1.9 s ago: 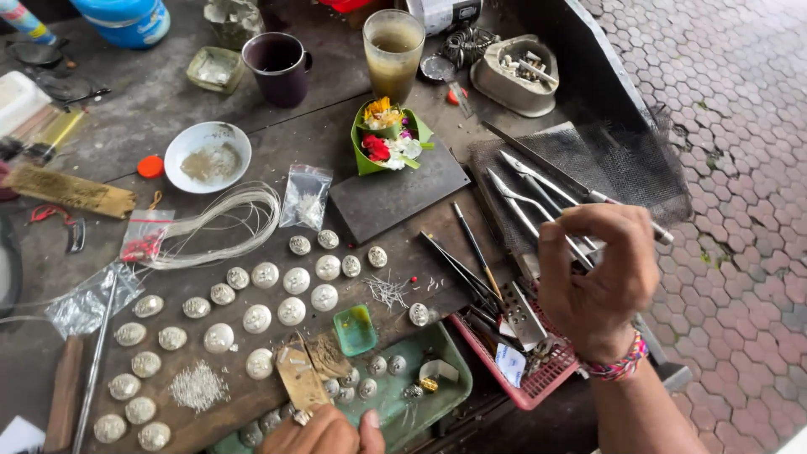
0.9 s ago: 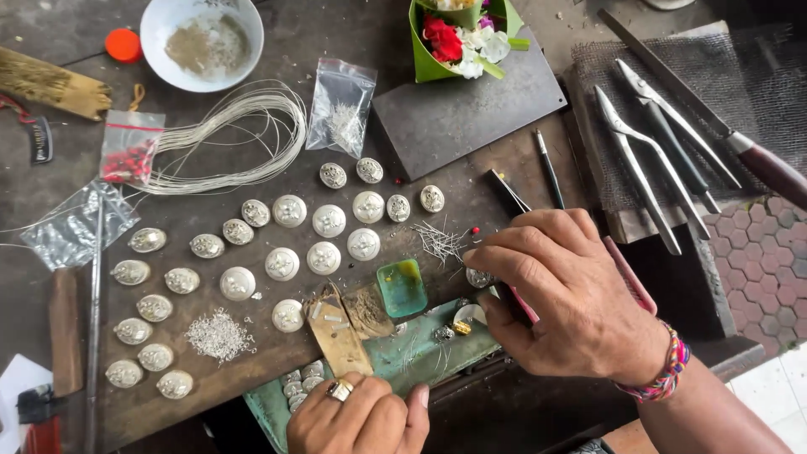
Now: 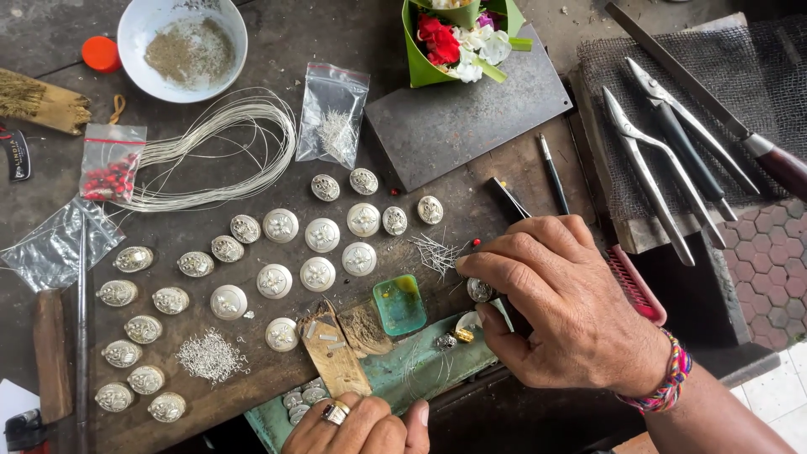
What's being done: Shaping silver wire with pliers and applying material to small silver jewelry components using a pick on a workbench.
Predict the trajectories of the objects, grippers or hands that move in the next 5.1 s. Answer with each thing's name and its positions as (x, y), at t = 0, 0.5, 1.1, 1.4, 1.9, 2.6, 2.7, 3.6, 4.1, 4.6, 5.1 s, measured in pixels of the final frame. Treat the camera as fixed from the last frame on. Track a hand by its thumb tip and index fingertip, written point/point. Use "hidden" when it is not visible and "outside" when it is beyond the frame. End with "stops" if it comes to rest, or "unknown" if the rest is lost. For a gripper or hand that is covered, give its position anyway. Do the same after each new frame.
ornate oval silver jewelry piece: (480, 289) (478, 329) (416, 372) (396, 386) (371, 392) (380, 383) (381, 385) (389, 383) (372, 383) stops
thin black-handled pick with wooden tip: (555, 184) (555, 184) (555, 184) (555, 184) (563, 166) (515, 353) (497, 351) (486, 336) (489, 395) (471, 424) (463, 422)
left hand: (426, 404)/(390, 444) (396, 435)/(404, 437) (398, 371)/(398, 367) (410, 433)/(395, 367) outside/(357, 401) (371, 408)/(346, 366) (366, 410)/(346, 361) (374, 407)/(358, 359) (352, 420)/(337, 371) (367, 415)/(344, 370) (369, 415)/(345, 371)
right hand: (480, 303)/(461, 264) (492, 361)/(481, 326) (470, 410)/(456, 392) (555, 277)/(550, 266) (584, 210)/(605, 184) (450, 336)/(459, 333) (425, 331)/(438, 335) (413, 313)/(422, 315) (448, 409)/(461, 405) (431, 430)/(409, 406) (428, 437)/(413, 413)

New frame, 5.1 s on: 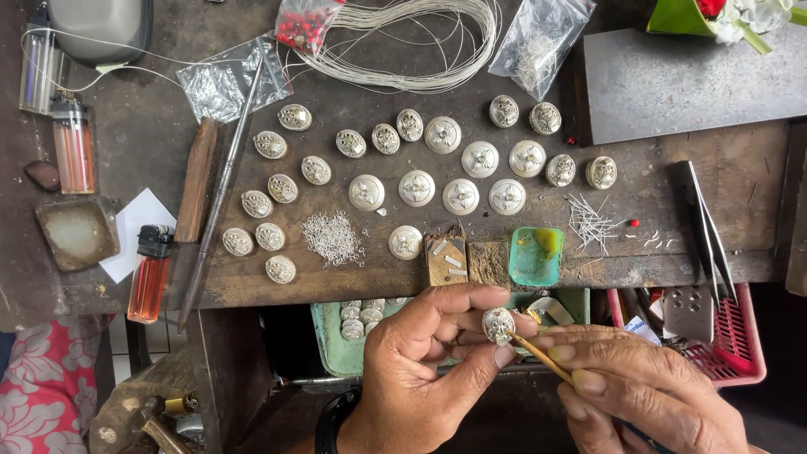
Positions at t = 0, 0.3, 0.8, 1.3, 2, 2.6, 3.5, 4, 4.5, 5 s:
ornate oval silver jewelry piece: (498, 325) (496, 325) (494, 321) (496, 323) (505, 322) (479, 325) (478, 328) (478, 329) (501, 323) (488, 328)
thin black-handled pick with wooden tip: (590, 392) (586, 393) (574, 381) (577, 386) outside outside outside outside outside (665, 419)
long dark metal tweezers: (707, 232) (707, 232) (707, 232) (707, 232) (707, 232) outside (768, 303) (784, 294) outside (685, 402)
left hand: (512, 349)/(504, 298) (510, 347)/(502, 297) (506, 343)/(499, 295) (509, 342)/(501, 293) (521, 342)/(511, 295) (485, 349)/(482, 296) unknown
right hand: (573, 391)/(577, 362) (573, 386)/(581, 366) (577, 384)/(579, 375) (581, 389)/(580, 374) outside outside (741, 254)/(769, 247) (741, 258)/(776, 248) (758, 274)/outside (596, 384)/(624, 372)

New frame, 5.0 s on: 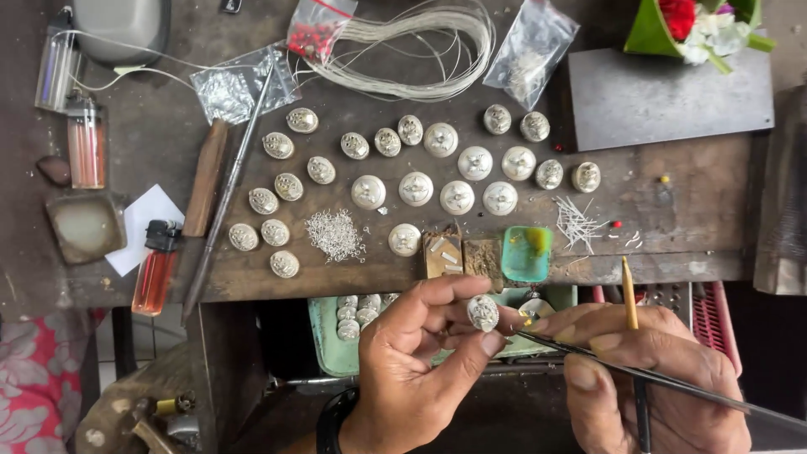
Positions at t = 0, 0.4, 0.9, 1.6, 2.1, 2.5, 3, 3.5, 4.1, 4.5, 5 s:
thin black-handled pick with wooden tip: (637, 366) (617, 358) (617, 347) (635, 339) (634, 330) (627, 327) stops
long dark metal tweezers: (662, 380) (636, 375) (638, 350) (635, 314) (617, 298) (614, 297) (611, 297) (610, 297) (610, 297) (617, 299) (615, 301)
right hand: (581, 359)/(606, 348) (563, 352)/(572, 345) (565, 338)/(575, 338) (595, 324)/(606, 311) (592, 316)/(590, 296) (585, 315)/(591, 298) (581, 316)/(587, 297) (582, 315)/(587, 297) (581, 315)/(587, 295) (589, 318)/(592, 298) (582, 318)/(588, 298)

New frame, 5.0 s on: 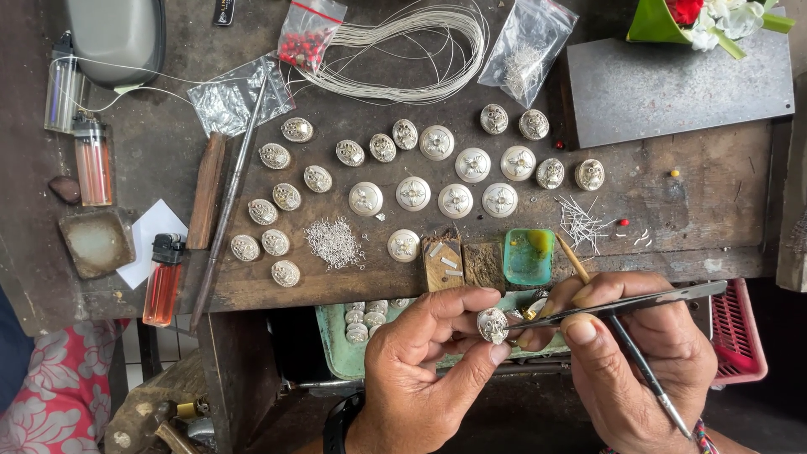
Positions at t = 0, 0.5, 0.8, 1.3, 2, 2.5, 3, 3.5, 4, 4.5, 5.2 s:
thin black-handled pick with wooden tip: (623, 335) (623, 336) (638, 360) (627, 367) (623, 364) (626, 365) (622, 366) (622, 367) (761, 362) outside outside
long dark metal tweezers: (618, 306) (619, 306) (661, 369) (647, 376) (643, 373) (646, 374) (649, 379) (650, 379) (742, 346) outside outside
right hand: (579, 328)/(585, 306) (581, 328)/(587, 308) (597, 347)/(603, 354) (579, 358)/(570, 363) (575, 353)/(569, 359) (576, 356)/(570, 364) (579, 361)/(578, 359) (575, 361)/(573, 366) (724, 343)/(761, 340) outside outside

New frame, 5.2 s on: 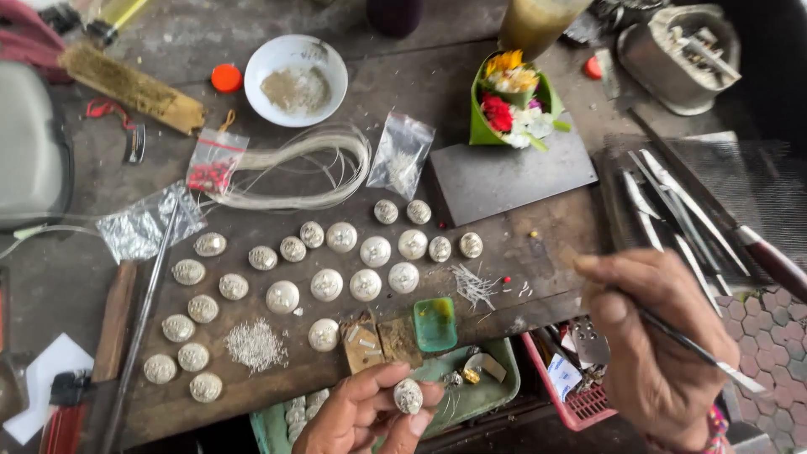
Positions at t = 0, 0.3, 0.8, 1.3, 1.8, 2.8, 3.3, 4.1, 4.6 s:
ornate oval silver jewelry piece: (407, 396) (402, 398) (400, 394) (398, 393) (376, 403) stops
thin black-handled pick with wooden tip: (664, 328) (539, 369) (502, 365) (504, 369) outside (432, 444) stops
left hand: (424, 411)/(408, 365) (419, 408)/(399, 368) (414, 411)/(396, 364) (413, 405)/(394, 366) (389, 421)/(370, 386) stops
right hand: (604, 295)/(600, 265) (486, 343)/(492, 329) (459, 329)/(461, 325) (459, 340)/(467, 332) outside/(461, 434) outside/(430, 428) outside/(437, 436) outside/(428, 439) outside/(437, 431)

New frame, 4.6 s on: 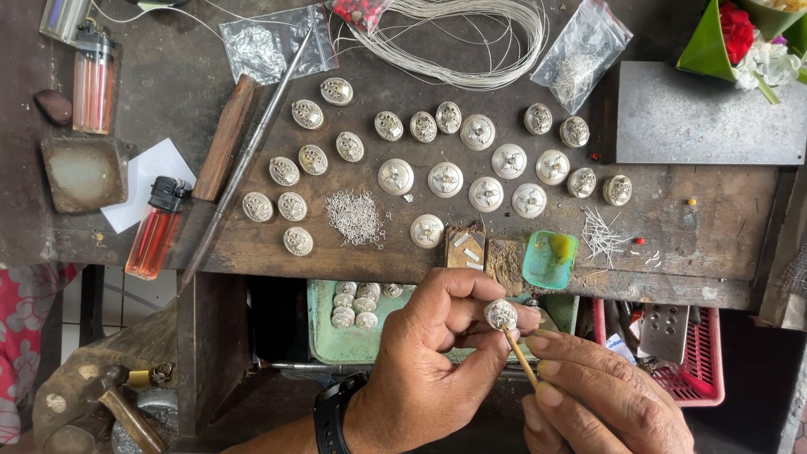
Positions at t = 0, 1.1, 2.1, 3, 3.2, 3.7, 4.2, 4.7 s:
ornate oval silver jewelry piece: (501, 315) (508, 316) (493, 337) (495, 339) (488, 339) (490, 334) (522, 323) (511, 326)
thin black-handled pick with wooden tip: (533, 377) outside outside outside outside outside (680, 401) (621, 398)
long dark metal tweezers: hidden outside outside outside outside outside (698, 423) (620, 410)
left hand: (506, 336)/(498, 296) (526, 333)/(507, 300) (507, 361)/(492, 314) (480, 343)/(485, 317) (476, 345)/(480, 316) (504, 357)/(490, 311) (532, 352)/(523, 305) (522, 353)/(511, 306)
right hand: (526, 410)/(545, 367) outside (794, 273)/outside (770, 259)/(775, 248) (760, 259)/(769, 248) (760, 257)/(766, 251) (625, 393)/(627, 376) (564, 376)/(580, 357)

